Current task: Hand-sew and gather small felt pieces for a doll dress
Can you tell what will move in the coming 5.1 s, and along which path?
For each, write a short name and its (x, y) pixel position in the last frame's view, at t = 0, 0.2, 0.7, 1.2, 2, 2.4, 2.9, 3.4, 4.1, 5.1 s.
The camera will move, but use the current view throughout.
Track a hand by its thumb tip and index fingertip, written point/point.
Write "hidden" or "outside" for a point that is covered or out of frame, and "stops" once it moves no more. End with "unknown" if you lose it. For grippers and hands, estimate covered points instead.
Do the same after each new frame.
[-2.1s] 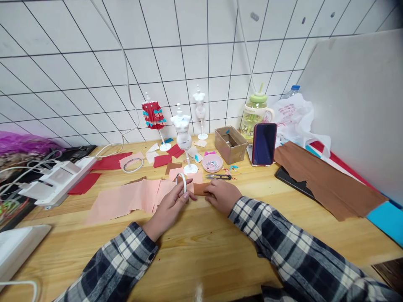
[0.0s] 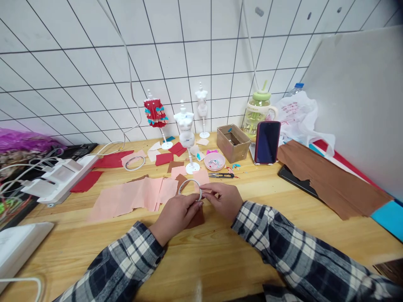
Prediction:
thin white tape roll: (190, 191) (191, 191) (188, 188) (175, 181) (171, 182) (171, 182) (171, 182) (171, 182) (171, 182) (188, 180)
left hand: (201, 203)/(201, 204) (200, 203)/(201, 203) (194, 198)/(192, 206) (183, 186)/(181, 178) (198, 195)/(200, 194) (198, 196)/(200, 194) (197, 195)/(200, 195) (201, 197)/(200, 195) (199, 197)/(201, 191) (189, 191)/(189, 189)
right hand: (204, 193)/(199, 188) (206, 193)/(204, 193) (208, 195)/(206, 198) (214, 183)/(216, 186) (204, 188)/(205, 192) (203, 189)/(204, 193) (204, 189)/(206, 191) (203, 190)/(206, 192) (211, 189)/(210, 186) (204, 192)/(203, 177)

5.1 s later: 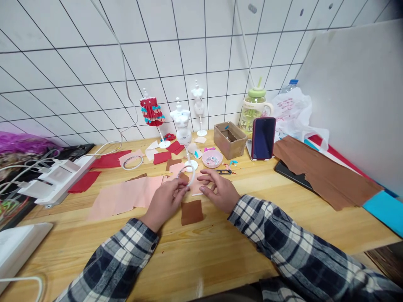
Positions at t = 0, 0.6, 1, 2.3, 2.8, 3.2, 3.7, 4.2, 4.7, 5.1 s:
thin white tape roll: (186, 177) (190, 187) (191, 189) (189, 189) (191, 188) (194, 185) (194, 186) (194, 192) (162, 178) (163, 180)
left hand: (187, 188)/(187, 186) (198, 200)/(201, 199) (197, 202)/(202, 190) (197, 198)/(194, 183) (197, 199)/(196, 181) (195, 195)/(198, 195) (193, 193)/(195, 197) (195, 198)/(197, 201) (176, 182)/(170, 180) (196, 191)/(196, 192)
right hand: (202, 188)/(200, 173) (198, 193)/(199, 187) (199, 194)/(197, 187) (199, 197)/(193, 190) (200, 193)/(193, 187) (201, 191)/(202, 192) (201, 194)/(199, 197) (201, 197)/(198, 200) (203, 188)/(204, 189) (200, 193)/(200, 193)

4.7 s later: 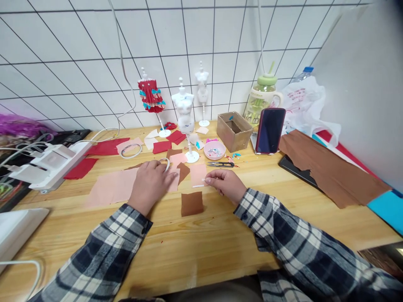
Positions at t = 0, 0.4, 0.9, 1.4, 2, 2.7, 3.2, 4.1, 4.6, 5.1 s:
left hand: (176, 173)/(170, 170) (197, 183)/(197, 184) (197, 186)/(198, 187) (201, 182)/(203, 181) stops
right hand: (205, 180)/(205, 181) (201, 185)/(201, 185) (203, 184)/(202, 180) (211, 181)/(212, 185) (211, 181)/(211, 186) (210, 181)/(211, 185) (209, 183)/(212, 185) (212, 181)/(215, 186) (215, 172)/(218, 177) (208, 181)/(212, 187)

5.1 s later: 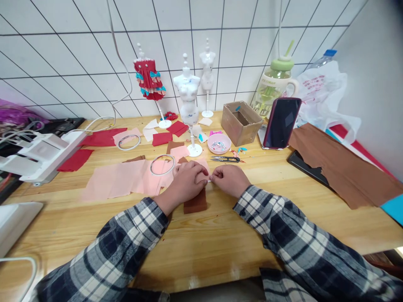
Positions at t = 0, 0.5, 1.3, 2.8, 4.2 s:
black thread snips: (226, 159) (226, 159) (226, 159) (226, 159) (221, 164)
left hand: (205, 180)/(207, 176) (208, 178)/(207, 176) (207, 179)/(206, 176) (207, 183)/(207, 179) (197, 171)/(197, 173)
right hand: (211, 177)/(214, 182) (213, 176)/(214, 181) (212, 173)/(219, 178) (210, 177)/(209, 178) (225, 167)/(223, 167)

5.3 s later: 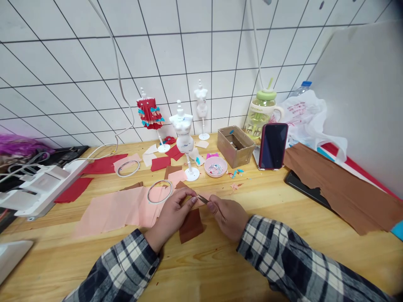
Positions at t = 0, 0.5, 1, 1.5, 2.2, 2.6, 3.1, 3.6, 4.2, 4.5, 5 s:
small pink fabric piece: (200, 201) (199, 203) (200, 204) (201, 203) (200, 204) (203, 199) (208, 214) (210, 205) (209, 202) (207, 205) (206, 210)
black thread snips: (209, 204) (209, 204) (208, 202) (208, 199) (209, 203) (219, 188) (231, 192) stops
left hand: (195, 197)/(197, 198) (196, 197)/(196, 198) (199, 199)/(200, 199) (197, 198)/(198, 198) (198, 198)/(198, 198) (195, 197)/(197, 197) (200, 228)/(210, 230) (206, 211)/(206, 207) (201, 207)/(201, 209) (204, 209)/(203, 211) (205, 211)/(204, 212)
right hand: (207, 203)/(210, 210) (207, 202)/(210, 211) (207, 200)/(210, 210) (209, 198)/(209, 208) (206, 201)/(210, 211) (217, 190)/(220, 194) (209, 207)/(203, 203) (211, 202)/(212, 200) (214, 197)/(214, 187) (207, 208)/(206, 208) (207, 209)/(209, 210)

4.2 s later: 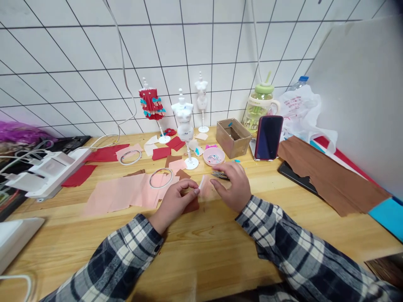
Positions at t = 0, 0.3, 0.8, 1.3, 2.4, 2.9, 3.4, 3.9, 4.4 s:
small pink fabric piece: (207, 188) (204, 190) (203, 194) (203, 196) (202, 193) (203, 189) (205, 184) stops
right hand: (211, 181)/(211, 172) (204, 190)/(203, 191) (204, 192)/(206, 193) (205, 192)/(206, 194) (204, 193)/(204, 194) stops

